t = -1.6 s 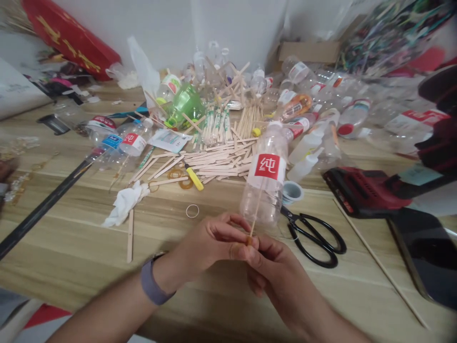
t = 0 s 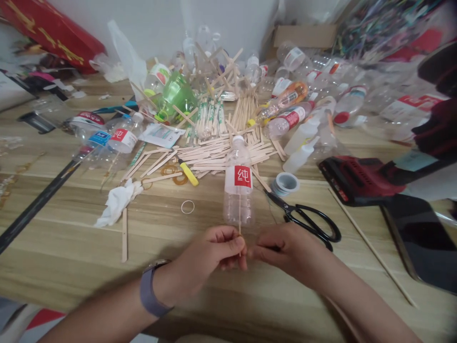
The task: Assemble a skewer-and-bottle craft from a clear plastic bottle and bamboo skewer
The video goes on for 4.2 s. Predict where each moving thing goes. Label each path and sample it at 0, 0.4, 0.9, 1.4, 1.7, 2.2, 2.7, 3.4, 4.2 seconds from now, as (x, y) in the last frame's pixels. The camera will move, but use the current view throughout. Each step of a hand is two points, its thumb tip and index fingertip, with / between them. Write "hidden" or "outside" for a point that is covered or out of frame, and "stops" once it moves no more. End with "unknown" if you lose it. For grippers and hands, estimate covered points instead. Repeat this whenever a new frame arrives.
clear plastic bottle with red label and attached skewer: (239, 183) (245, 176) (244, 170) (234, 169) (238, 166) (244, 163) (214, 171) (247, 161) (220, 167)
left hand: (252, 241)/(244, 257) (249, 238)/(243, 257) (245, 239)/(245, 242) (230, 235)/(224, 246) (235, 228)/(227, 245) (225, 227)/(232, 230) (224, 243)/(213, 253) (252, 237)/(246, 245) (249, 232)/(243, 239)
right hand: (247, 252)/(272, 269) (234, 251)/(243, 261) (243, 231)/(250, 244) (242, 248)/(245, 256) (243, 250)/(244, 259) (248, 246)/(247, 253) (229, 255)/(236, 266) (240, 245)/(244, 257) (247, 240)/(253, 248)

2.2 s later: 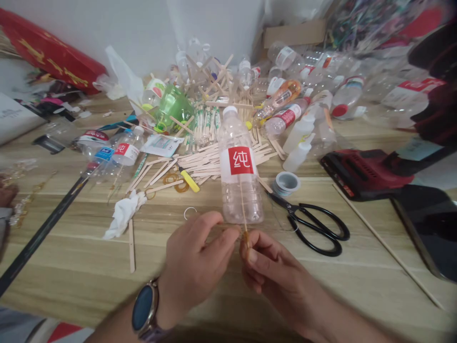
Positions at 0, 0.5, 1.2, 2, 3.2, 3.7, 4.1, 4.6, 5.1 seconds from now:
clear plastic bottle with red label and attached skewer: (239, 168) (211, 178) (241, 165) (217, 172) (240, 181) (245, 178) (236, 177) (236, 178) (232, 180)
left hand: (225, 232)/(233, 234) (227, 248)/(217, 259) (251, 241)/(247, 249) (249, 236)/(245, 243) (250, 243)/(242, 252) (250, 240)/(235, 243) (247, 238)/(244, 239) (243, 241)/(241, 249) (235, 236)/(234, 245)
right hand: (247, 251)/(248, 257) (230, 261)/(239, 272) (240, 250)/(246, 262) (248, 245)/(255, 252) (248, 252)/(268, 277) (235, 251)/(244, 260) (239, 241)/(250, 259) (238, 247)/(247, 263) (240, 250)/(248, 267)

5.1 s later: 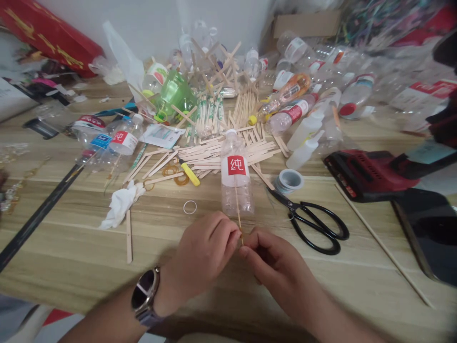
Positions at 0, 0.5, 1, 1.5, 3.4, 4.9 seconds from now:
clear plastic bottle with red label and attached skewer: (236, 174) (235, 173) (231, 171) (234, 171) (212, 199) (166, 182)
spool of thin green line: (288, 181) (288, 181) (288, 181) (288, 181) (288, 181) (356, 180)
left hand: (237, 232)/(234, 240) (237, 222)/(235, 240) (235, 218)/(231, 235) (242, 225)/(243, 235) (205, 199)/(221, 206) (171, 187)/(162, 170)
right hand: (241, 246)/(248, 263) (240, 240)/(252, 258) (237, 246)/(249, 266) (236, 235)/(239, 252) (229, 285)/(233, 303) (296, 187)/(286, 186)

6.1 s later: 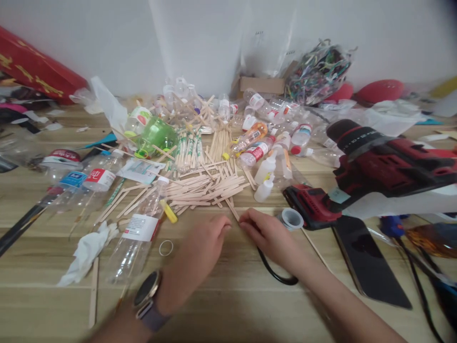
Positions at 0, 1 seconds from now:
length of thin green line: (236, 224) (252, 233)
left hand: (225, 224)/(232, 231) (249, 234)/(250, 245)
right hand: (243, 223)/(243, 229) (277, 245)/(265, 236)

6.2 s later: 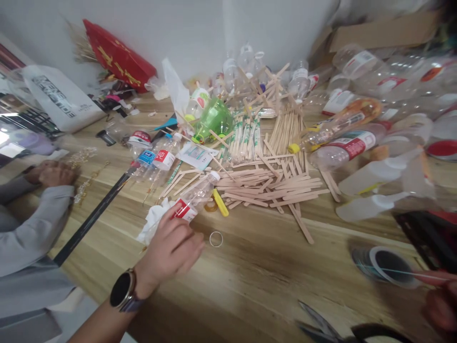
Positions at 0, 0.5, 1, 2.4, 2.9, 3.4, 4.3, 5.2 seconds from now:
clear plastic bottle with red label and attached skewer: (187, 205) (178, 206) (181, 188) (174, 215) stops
black scissors: (346, 333) (346, 333) (346, 333) outside outside outside outside outside
length of thin green line: hidden hidden (407, 264) (342, 270) (322, 267) (316, 274) (316, 287) (320, 284)
left hand: (199, 239)/(204, 240) (168, 209)/(172, 205) (178, 190)/(179, 190) (333, 269)/(327, 276) (315, 266)/(308, 269) (314, 272)/(310, 278) (314, 280)/(309, 292) (321, 279)/(316, 292)

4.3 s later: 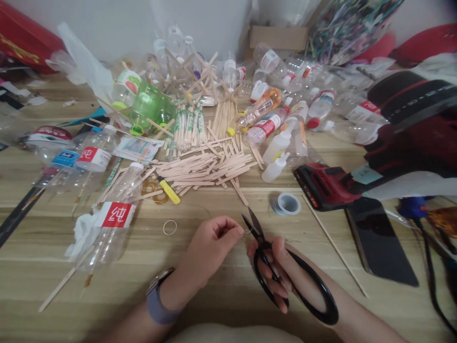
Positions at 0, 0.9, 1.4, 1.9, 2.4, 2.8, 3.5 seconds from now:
black scissors: (278, 262) (273, 261) (271, 262) (279, 258) (266, 259) stops
small white plastic ring: (169, 227) (169, 227) (169, 227) (169, 227) (169, 227) (175, 225) (232, 235)
length of thin green line: (246, 232) (248, 230) (245, 228) (243, 234) (254, 255) (253, 273) (230, 240)
left hand: (243, 228)/(242, 239) (247, 226)/(247, 236) (245, 225)/(245, 237) (243, 228)/(241, 240) (251, 256)/(248, 272) (251, 275)/(253, 294) (231, 233)/(233, 243)
right hand: (272, 236)/(252, 255) (264, 241)/(248, 257) (261, 241)/(245, 258) (253, 245)/(252, 248) (229, 217)/(227, 227) (182, 222)/(182, 228) (239, 239)/(233, 245)

